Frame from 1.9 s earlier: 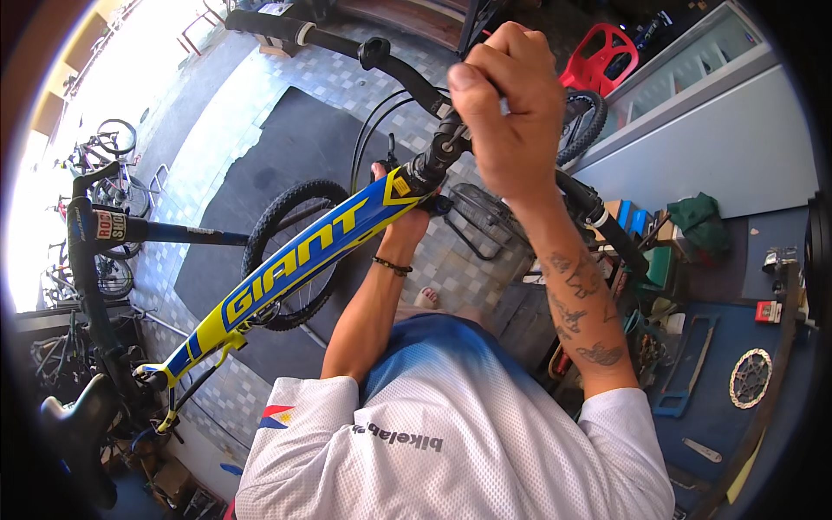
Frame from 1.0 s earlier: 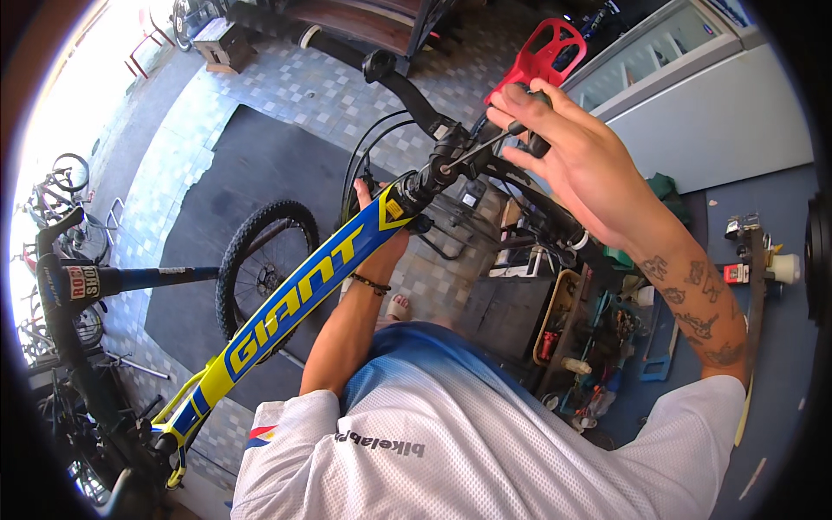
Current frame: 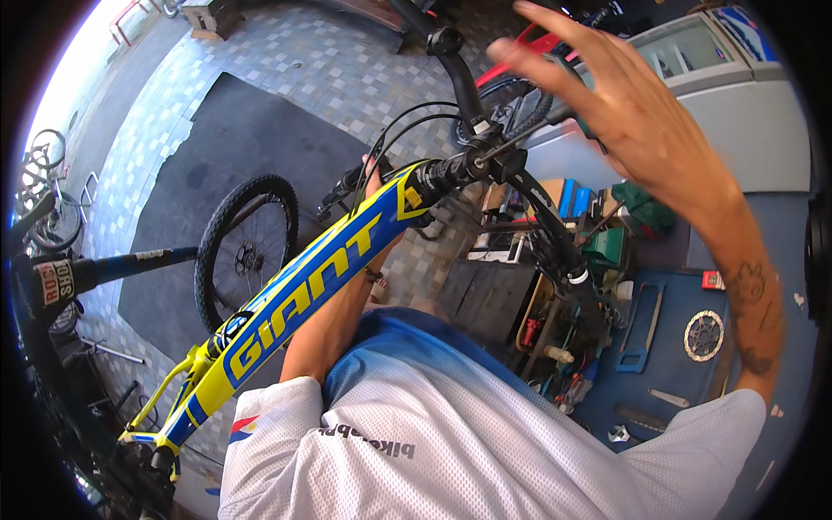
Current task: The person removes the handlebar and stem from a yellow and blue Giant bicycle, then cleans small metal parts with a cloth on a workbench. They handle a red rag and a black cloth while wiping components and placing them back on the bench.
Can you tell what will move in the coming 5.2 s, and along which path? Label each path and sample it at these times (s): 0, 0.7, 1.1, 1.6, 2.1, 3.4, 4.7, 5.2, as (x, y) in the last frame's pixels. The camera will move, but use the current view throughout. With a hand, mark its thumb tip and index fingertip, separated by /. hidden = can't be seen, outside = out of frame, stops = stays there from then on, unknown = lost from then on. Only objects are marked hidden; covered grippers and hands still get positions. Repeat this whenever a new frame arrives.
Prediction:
green T-handle hex wrench: (562, 113) (572, 143) (569, 124) (571, 117) (569, 124) (453, 188) (511, 443) (537, 475)
black suspension fork: (348, 188) (373, 172) (378, 168) (375, 172) (371, 172) (374, 168) hidden hidden
headset top cap with bolt: (478, 161) (478, 161) (478, 161) (478, 161) (478, 161) (471, 165) (501, 448) hidden
left hand: (369, 157)/(404, 170) (356, 157)/(403, 165) (358, 157)/(405, 166) (355, 158)/(403, 167) (355, 158)/(401, 166) (366, 157)/(393, 166) (450, 163)/(447, 161) (387, 147)/(385, 129)
right hand: (574, 115)/(512, 50) (510, 148)/(531, 132) (527, 145)/(517, 126) (516, 142)/(516, 126) (513, 146)/(517, 125) (478, 183)/(465, 143) (496, 448)/(500, 453) (527, 476)/(528, 474)

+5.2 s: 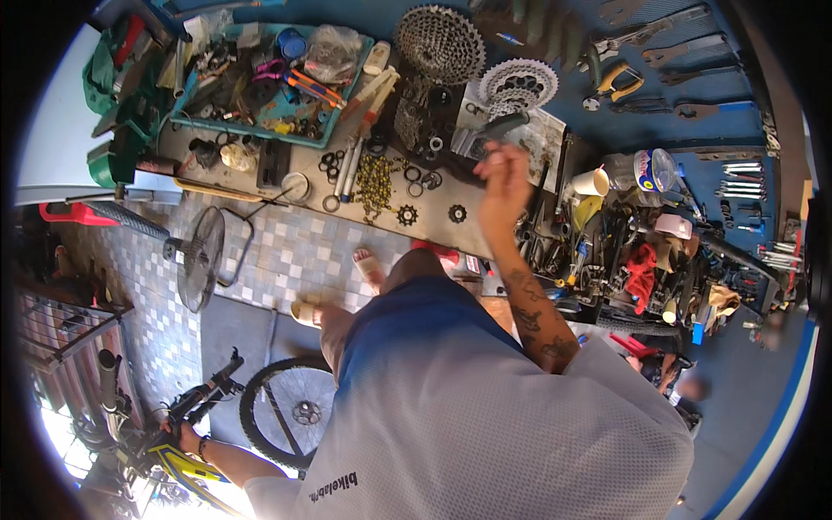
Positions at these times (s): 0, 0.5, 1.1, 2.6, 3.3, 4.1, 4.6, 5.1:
green T-handle hex wrench: (498, 130) (575, 65) (584, 55) hidden hidden hidden hidden hidden
black handlebar with stem: hidden hidden hidden (126, 466) (124, 480) (108, 421) (118, 411) (114, 403)
black suspension fork: hidden hidden hidden (180, 399) (176, 397) (195, 399) (204, 396) (202, 396)
left hand: (167, 406)/(160, 410) (158, 429)/(158, 425) (159, 428)/(157, 424) (180, 431)/(166, 410) (189, 435)/(169, 416) (195, 433)/(178, 411) (197, 421)/(191, 408) (195, 420)/(190, 405)
right hand: (495, 154)/(492, 148) (579, 67)/(582, 64) (568, 55)/(574, 52) (156, 452)/(111, 430) (148, 454)/(109, 450) (132, 414)/(105, 385) (143, 417)/(116, 382) (134, 399)/(112, 379)

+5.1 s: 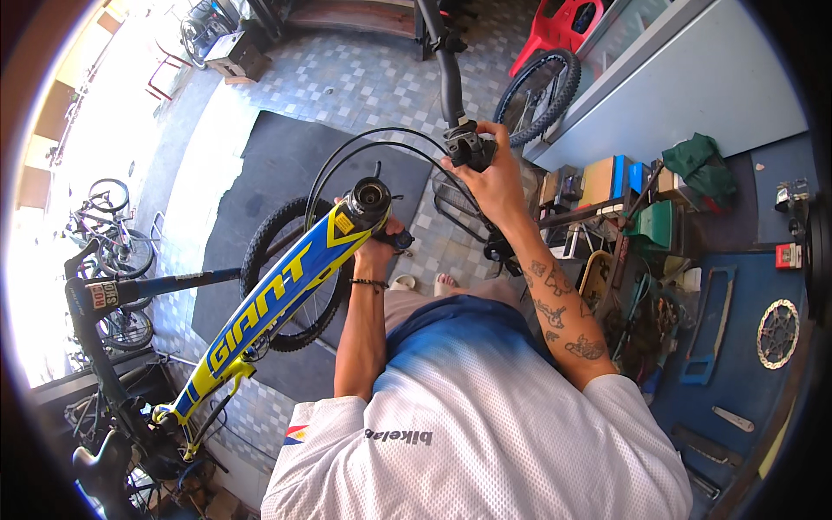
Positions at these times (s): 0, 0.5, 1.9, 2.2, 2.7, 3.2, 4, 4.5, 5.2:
black handlebar with stem: (468, 146) (454, 155) (336, 204) stops
black suspension fork: (394, 239) (389, 264) (341, 325) (338, 327) (329, 341) (316, 344) hidden hidden hidden
black headset spacer stack: (370, 195) (370, 195) (370, 195) (370, 195) (387, 170) (444, 190) (414, 212) (423, 192) (459, 341)
black headset cover ring: hidden hidden (371, 204) (371, 204) (371, 204) (371, 204) (379, 195) (398, 171) (383, 168)
left hand: (355, 206)/(380, 209) (359, 235)/(379, 236) (310, 309)/(345, 326) (312, 303)/(347, 320) (303, 318)/(336, 334) (293, 318)/(321, 327) unknown
right hand: (441, 165)/(475, 131) (438, 172)/(455, 161) (408, 196)/(413, 202) (399, 181)/(404, 135) (382, 169)/(377, 146) (414, 175)/(428, 179) (388, 226)/(400, 207) (400, 203)/(413, 188) (402, 193)/(403, 179)

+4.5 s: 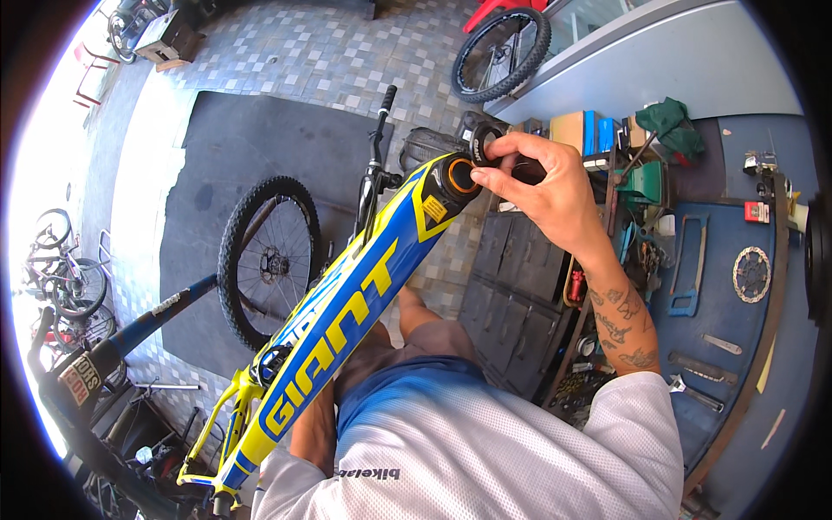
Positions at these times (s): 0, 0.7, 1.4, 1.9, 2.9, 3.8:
black suspension fork: hidden hidden (310, 314) (323, 321) (368, 347) (419, 358)
black headset spacer stack: (526, 170) (518, 309) (507, 371) (569, 421) stops
black headset cover ring: (486, 143) (471, 139) (512, 359) (570, 420) (569, 416) hidden
orange headset compression ring: (462, 175) (462, 174) (553, 381) (564, 417) (572, 412) (572, 412)
right hand: (478, 179)/(485, 160) (477, 167)/(485, 152) (500, 363)/(504, 362) (565, 416)/(564, 421) (567, 417)/(565, 419) (572, 385)/(579, 387)

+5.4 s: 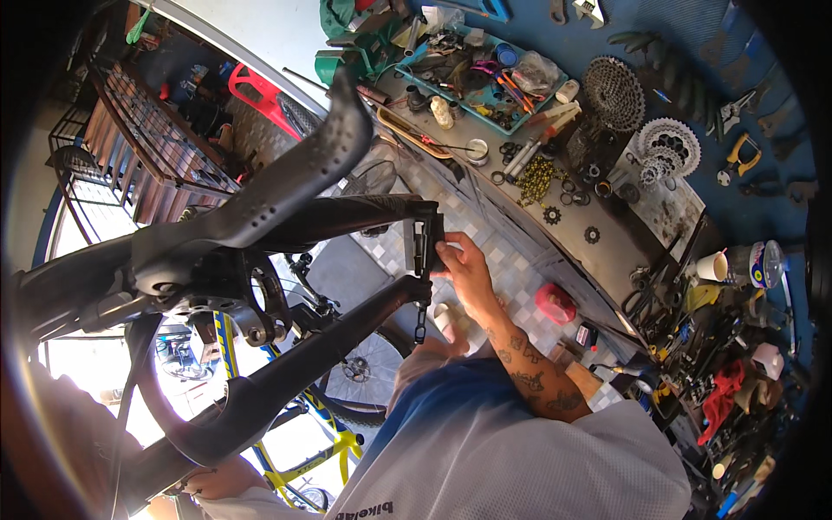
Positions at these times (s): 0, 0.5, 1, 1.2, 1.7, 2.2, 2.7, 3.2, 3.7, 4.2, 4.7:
black suspension fork: (247, 312) (239, 299) (301, 259) (378, 238) (436, 230) (459, 218) stops
right hand: (438, 244)/(433, 240) (456, 245)/(453, 242) (470, 258)/(480, 254) (527, 315)/(526, 317) (530, 484)/(527, 487) (500, 484)/(497, 488) (533, 433)/(535, 435) (536, 279)/(535, 279) (490, 281)/(491, 278) (492, 282)/(495, 279) (500, 281)/(504, 278)

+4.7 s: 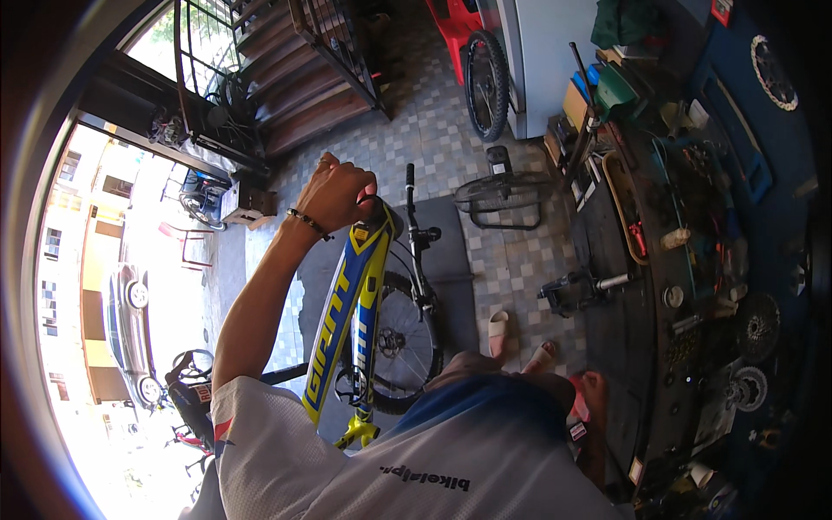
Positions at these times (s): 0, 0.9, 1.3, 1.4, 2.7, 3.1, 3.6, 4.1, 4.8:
metal headset bearing ring: (369, 208) (366, 209) (364, 210) (365, 211) (664, 390) (692, 372) (712, 354) hidden hidden
left hand: (367, 204)/(366, 193) (367, 220)/(370, 211) (365, 223)/(368, 209) (367, 231)/(368, 211) (653, 393)/(658, 390) (681, 391)/(684, 390) (702, 368)/(708, 365) (595, 348)/(594, 340) (588, 292)/(589, 276)
right hand: (583, 375)/(585, 373) (585, 391)/(585, 391) (578, 413)/(577, 414) (575, 414)/(574, 415) (554, 455)/(549, 456) (544, 484)/(540, 482) (550, 473)/(546, 472) (574, 464)/(570, 464) (497, 502)/(496, 503)

